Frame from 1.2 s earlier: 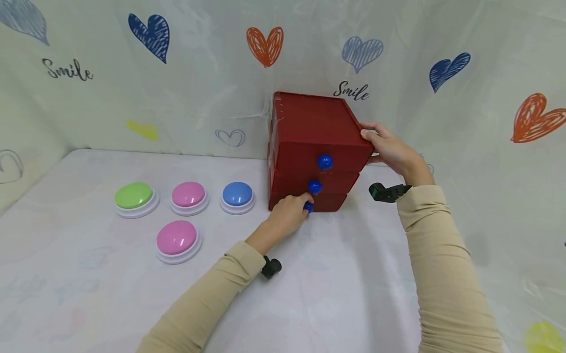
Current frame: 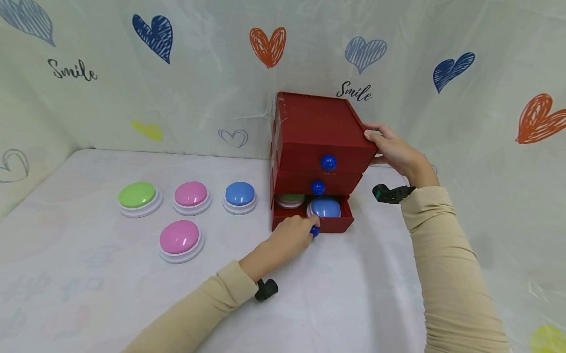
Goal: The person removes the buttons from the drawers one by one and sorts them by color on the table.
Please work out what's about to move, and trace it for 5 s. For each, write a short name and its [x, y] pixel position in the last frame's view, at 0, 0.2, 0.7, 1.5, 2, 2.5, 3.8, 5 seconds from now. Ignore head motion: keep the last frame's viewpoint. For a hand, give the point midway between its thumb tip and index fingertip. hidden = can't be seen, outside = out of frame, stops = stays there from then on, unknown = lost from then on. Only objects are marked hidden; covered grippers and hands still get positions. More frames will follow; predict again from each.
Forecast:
red drawer with blue knob: [312, 215] [313, 217] [314, 220] [317, 230] [318, 234] stops
green button with white base: [290, 200] [290, 200] [290, 200] [290, 200] [290, 200] [290, 200] [290, 200] [297, 227]
left hand: [315, 233] [315, 237] [318, 246] [325, 269] [326, 276] [328, 280] [318, 234] [299, 233]

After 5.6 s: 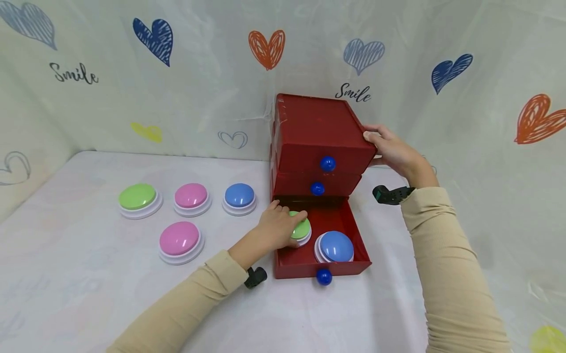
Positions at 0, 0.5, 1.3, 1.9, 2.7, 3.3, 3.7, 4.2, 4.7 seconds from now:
green button with white base: [295, 228] [298, 228] [271, 219] [172, 212] [120, 232] [120, 240] stops
left hand: [299, 235] [304, 233] [276, 223] [175, 211] [122, 229] [119, 238] stops

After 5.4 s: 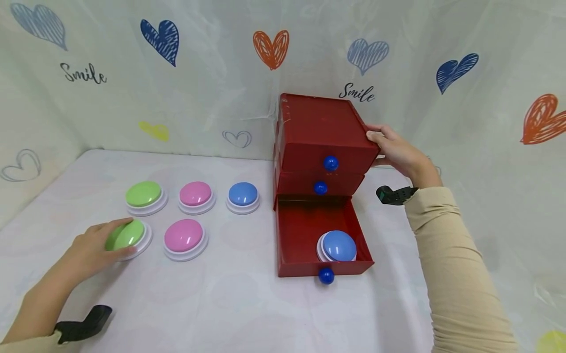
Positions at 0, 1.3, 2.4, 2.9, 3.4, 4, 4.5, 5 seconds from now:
left hand: [125, 234] [279, 223] [332, 242] [337, 251] [337, 255] stops

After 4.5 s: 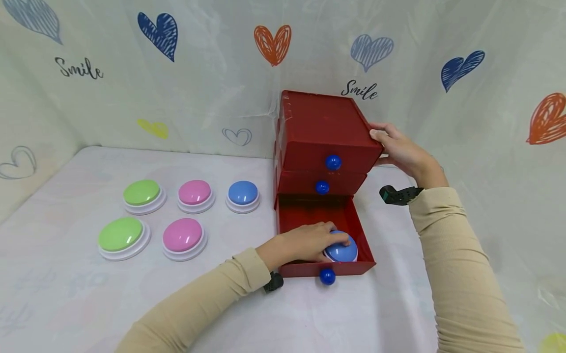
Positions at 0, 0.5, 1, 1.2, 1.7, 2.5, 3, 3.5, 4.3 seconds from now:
blue button with white base: [340, 247] [338, 247] [331, 235] [326, 228] [302, 217] [251, 223] [245, 233] [242, 235] [240, 237]
left hand: [340, 258] [339, 257] [334, 243] [329, 236] [304, 224] [253, 230] [245, 239] [243, 242] [240, 244]

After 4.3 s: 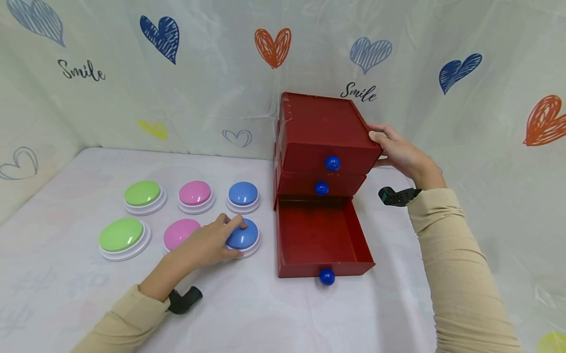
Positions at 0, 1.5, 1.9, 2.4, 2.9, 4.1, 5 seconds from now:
red drawer with blue knob: [322, 238] [322, 238] [322, 239] [321, 237] [320, 232] [319, 227] [318, 222]
left hand: [240, 244] [324, 288] [331, 291] [327, 283] [325, 274] [326, 261] [323, 245]

